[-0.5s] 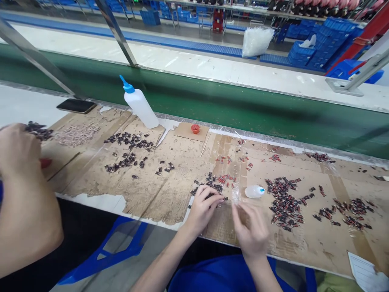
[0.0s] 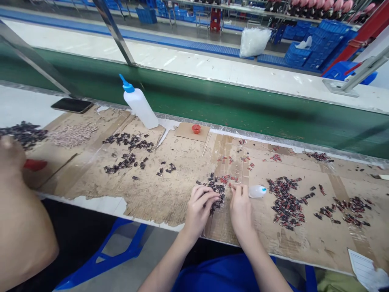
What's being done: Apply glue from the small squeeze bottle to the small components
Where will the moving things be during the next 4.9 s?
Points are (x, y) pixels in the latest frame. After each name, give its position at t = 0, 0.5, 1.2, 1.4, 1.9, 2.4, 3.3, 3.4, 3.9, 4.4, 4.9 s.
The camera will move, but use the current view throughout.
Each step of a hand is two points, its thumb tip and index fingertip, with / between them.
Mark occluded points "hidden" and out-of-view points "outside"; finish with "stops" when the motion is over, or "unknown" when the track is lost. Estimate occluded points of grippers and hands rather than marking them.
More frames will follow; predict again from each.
small glue squeeze bottle with blue tip: (257, 191) (257, 191) (257, 191) (257, 191) (257, 191) (257, 191) (260, 194) (265, 198) (273, 211) (257, 212) (258, 213)
small black plastic component: (221, 197) (227, 200) (239, 210) (240, 211) (238, 214) (244, 217) hidden hidden hidden hidden hidden
tiny red plastic insert: (231, 186) (231, 200) (241, 210) (242, 210) (240, 213) (245, 216) hidden hidden hidden hidden hidden
left hand: (216, 196)/(220, 197) (222, 201)/(226, 202) (235, 213)/(239, 212) (237, 215)/(241, 213) (236, 215)/(236, 213) (243, 220)/(244, 219) (228, 211)/(232, 200) (226, 211)/(230, 205) (224, 207)/(229, 207) stops
right hand: (235, 189)/(229, 189) (234, 204)/(229, 198) (243, 212)/(239, 210) (243, 213)/(240, 211) (241, 217)/(238, 215) (248, 221)/(247, 213) (253, 197)/(258, 189) (257, 200)/(262, 193) (269, 206)/(267, 208) (253, 206)/(250, 211) (256, 207)/(251, 212)

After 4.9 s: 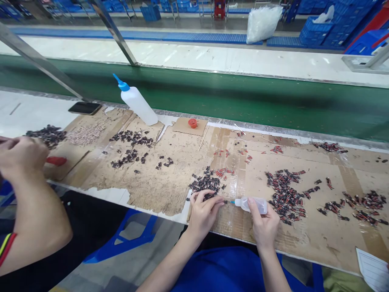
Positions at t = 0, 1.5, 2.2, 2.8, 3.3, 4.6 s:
small glue squeeze bottle with blue tip: (251, 205) (253, 193) stops
small black plastic component: (226, 202) hidden hidden (227, 203) (228, 210) (234, 216)
tiny red plastic insert: hidden hidden hidden (230, 204) (229, 210) (235, 215)
left hand: (220, 200)/(223, 200) (232, 173)/(233, 175) (231, 209)/(230, 211) (220, 201)/(224, 202) (223, 207)/(226, 210) (231, 219)/(235, 219)
right hand: (248, 199)/(246, 205) (249, 203)/(266, 202) (235, 213)/(230, 210) (232, 208)/(229, 204) (230, 212)/(227, 214) (238, 219)/(234, 219)

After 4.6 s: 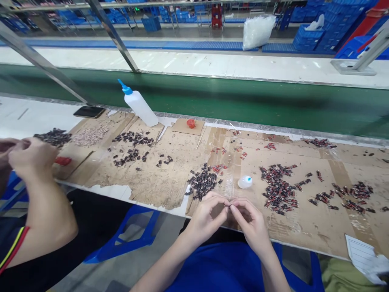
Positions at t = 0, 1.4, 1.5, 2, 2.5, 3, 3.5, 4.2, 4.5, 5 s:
small glue squeeze bottle with blue tip: (245, 182) (265, 193) (264, 192) (248, 195) (249, 195) (247, 194) (258, 194) (242, 185) stops
small black plastic component: hidden (226, 191) (226, 193) (226, 193) (226, 193) (226, 193) (226, 192) (218, 196) (215, 198) (216, 201)
left hand: (227, 208)/(230, 208) (222, 190)/(224, 192) (222, 193)/(225, 193) (224, 192)/(226, 193) (224, 192)/(226, 194) (224, 192)/(226, 194) (223, 192)/(225, 193) (212, 195)/(219, 196) (210, 197)/(216, 199) (212, 200)/(216, 202)
right hand: (232, 207)/(229, 208) (264, 191)/(262, 191) (262, 189)/(260, 192) (244, 190)/(243, 197) (245, 190)/(244, 196) (243, 190)/(242, 196) (253, 191)/(253, 195) (259, 171)/(254, 162) (244, 160)/(240, 160) (241, 167)/(238, 166)

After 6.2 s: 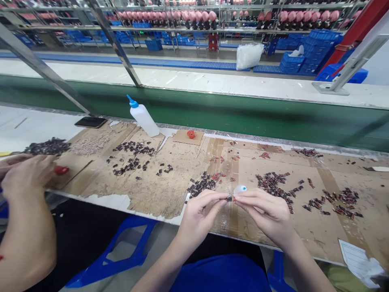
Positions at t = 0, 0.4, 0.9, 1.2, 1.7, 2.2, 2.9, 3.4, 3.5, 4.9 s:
small glue squeeze bottle with blue tip: (240, 191) (240, 191) (240, 191) (240, 191) (240, 191) (240, 191) (240, 191) (240, 191) (240, 191) (258, 197)
small black plastic component: (229, 199) (230, 202) (233, 202) (233, 203) (232, 205) (232, 206) (227, 206) (226, 210) (227, 210) hidden
tiny red plastic insert: (233, 198) (232, 201) (234, 201) (234, 202) (233, 204) (233, 205) (228, 205) (227, 209) (228, 209) hidden
left hand: (225, 200)/(230, 198) (227, 205)/(231, 202) (227, 206)/(232, 205) (228, 208)/(234, 205) (227, 208)/(231, 207) (226, 208)/(230, 208) (221, 207)/(228, 210) (221, 212)/(226, 213) (220, 212)/(226, 213) (218, 188)/(223, 189)
right hand: (243, 202)/(232, 202) (243, 203)/(228, 204) (244, 207)/(230, 202) (241, 208)/(232, 209) (239, 207)/(231, 211) (237, 209)/(230, 208) (232, 211)/(223, 208) (228, 214)/(226, 208) (230, 214)/(227, 209) (262, 190)/(252, 190)

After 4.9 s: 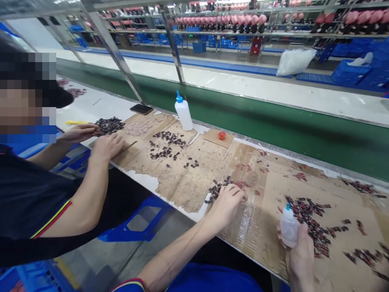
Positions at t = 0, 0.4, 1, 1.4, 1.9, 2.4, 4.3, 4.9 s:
small glue squeeze bottle with blue tip: (289, 227) (290, 233) (275, 226) (272, 224) (272, 224) (282, 227) hidden hidden
left hand: (241, 200)/(246, 203) (240, 216)/(247, 216) (241, 216)/(245, 213) (240, 216)/(244, 216) (241, 216)/(245, 216) (240, 215)/(245, 215) (105, 194)/(125, 205) (91, 176)/(108, 185)
right hand: (295, 221)/(280, 215) (294, 228)/(286, 227) (271, 219)/(267, 227) (268, 218)/(264, 224) (268, 218)/(264, 225) (278, 221)/(277, 229) unknown

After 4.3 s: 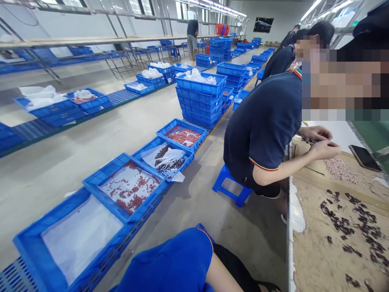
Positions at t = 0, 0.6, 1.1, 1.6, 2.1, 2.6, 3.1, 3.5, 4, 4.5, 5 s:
left hand: (275, 199)/(265, 217) (305, 200)/(294, 210) unknown

